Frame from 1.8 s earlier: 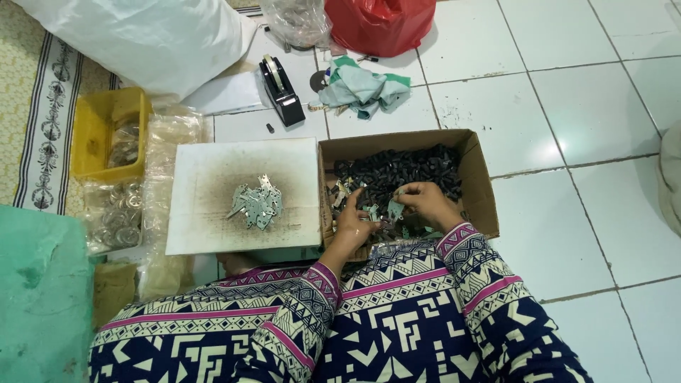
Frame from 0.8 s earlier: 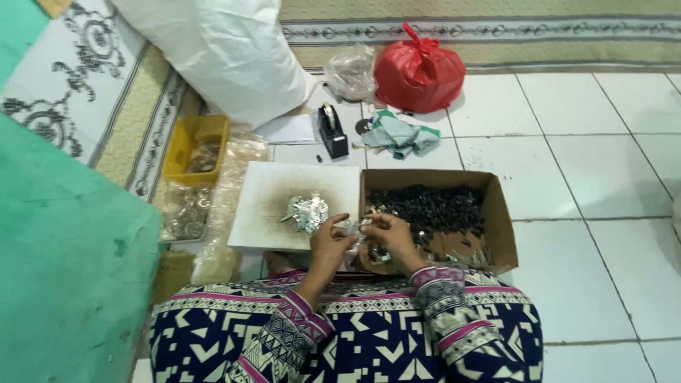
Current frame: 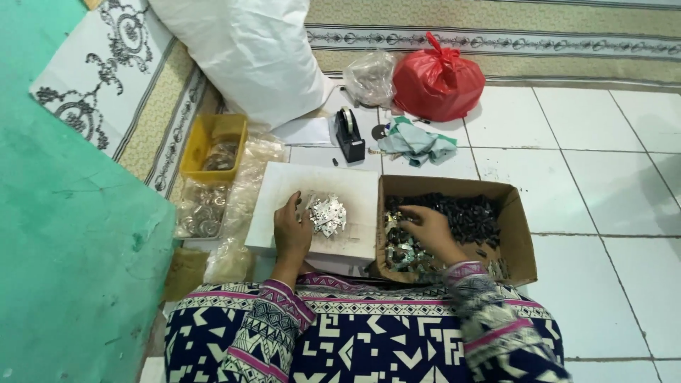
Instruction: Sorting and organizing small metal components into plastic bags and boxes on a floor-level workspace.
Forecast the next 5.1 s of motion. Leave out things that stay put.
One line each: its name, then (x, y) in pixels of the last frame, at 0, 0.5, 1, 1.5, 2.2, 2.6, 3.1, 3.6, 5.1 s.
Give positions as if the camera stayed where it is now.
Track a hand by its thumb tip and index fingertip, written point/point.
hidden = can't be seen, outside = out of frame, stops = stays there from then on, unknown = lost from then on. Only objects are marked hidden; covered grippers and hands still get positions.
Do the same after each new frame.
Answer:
bunch of flat metal plates: hidden hidden hidden (420, 244) (416, 236) (408, 233) stops
left hand: (308, 213)/(299, 192) (424, 258)/(432, 249) (420, 267)/(424, 252) (424, 248)/(421, 237) (416, 238)/(409, 238) (410, 237)/(409, 224) (414, 235)/(411, 227) (420, 247)/(417, 228) (417, 245)/(413, 230)
right hand: (402, 226)/(401, 207) (446, 269)/(447, 265) (434, 266)/(436, 261) (431, 256)/(432, 250) (427, 266)/(428, 263) (419, 265)/(425, 258) (422, 242)/(422, 240) (482, 248)/(483, 251) (459, 259)/(462, 257)

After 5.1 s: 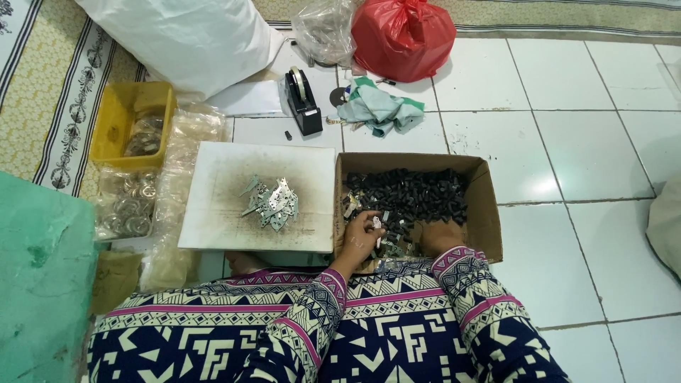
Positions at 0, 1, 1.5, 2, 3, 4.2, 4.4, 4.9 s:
bunch of flat metal plates: (376, 223) (376, 223) (383, 224) (382, 221) (338, 238) (279, 205) (279, 205) hidden
left hand: (383, 232)/(379, 215) (379, 227)/(377, 213) (392, 230)/(382, 211) (386, 226)/(381, 213) (349, 239)/(336, 219) (370, 236)/(378, 228) (389, 246)/(400, 240) (377, 242)/(385, 240)
right hand: (427, 244)/(431, 241) (406, 239)/(405, 236) (395, 239)/(396, 236) (396, 236)/(395, 227) (353, 230)/(359, 220) (435, 241)/(431, 232) (427, 250)/(422, 242) (405, 234)/(403, 235)

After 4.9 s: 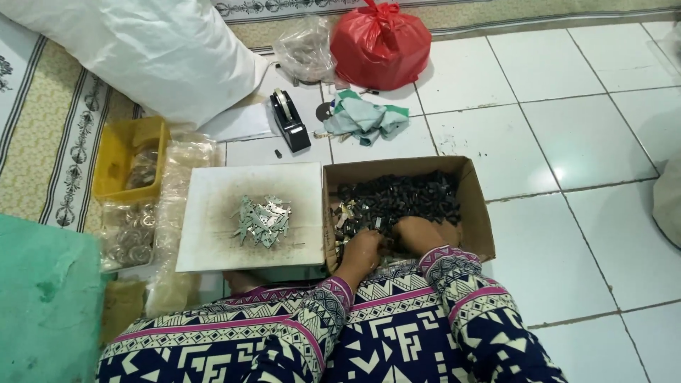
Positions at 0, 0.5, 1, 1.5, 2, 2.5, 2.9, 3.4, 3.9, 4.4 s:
bunch of flat metal plates: hidden (380, 224) (381, 226) (382, 225) hidden hidden hidden (366, 230) stops
left hand: (374, 249)/(382, 246) (383, 233)/(382, 229) (382, 233)/(381, 231) (395, 239)/(392, 234) (385, 220)/(384, 213) (387, 243)/(385, 241) (378, 235)/(378, 233) (368, 232)/(369, 230) (373, 234)/(373, 235) (367, 232)/(368, 228)
right hand: (401, 238)/(400, 239) (402, 229)/(404, 224) (401, 246)/(403, 240) (410, 248)/(418, 250) (403, 237)/(412, 233) (404, 248)/(408, 241) (408, 249)/(408, 245) (414, 240)/(412, 238) (397, 242)/(401, 235) (397, 245)/(401, 236)

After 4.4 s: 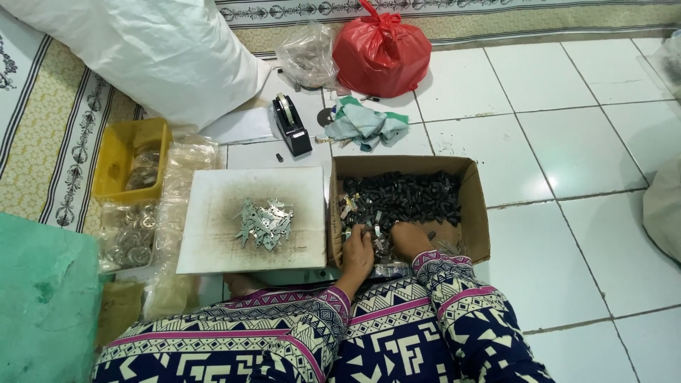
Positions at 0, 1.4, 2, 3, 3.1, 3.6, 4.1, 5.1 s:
left hand: (365, 234)/(366, 230) (356, 230)/(352, 221) (379, 242)/(373, 229) (374, 236)/(369, 226) (372, 235)/(368, 225) (375, 234)/(369, 224) (382, 236)/(371, 224) (376, 236)/(367, 224)
right hand: (394, 248)/(398, 239) (383, 243)/(386, 238) (414, 236)/(412, 233) (399, 244)/(399, 234) (397, 242)/(393, 231) (393, 242)/(397, 235) (387, 229)/(388, 221) (402, 245)/(404, 240)

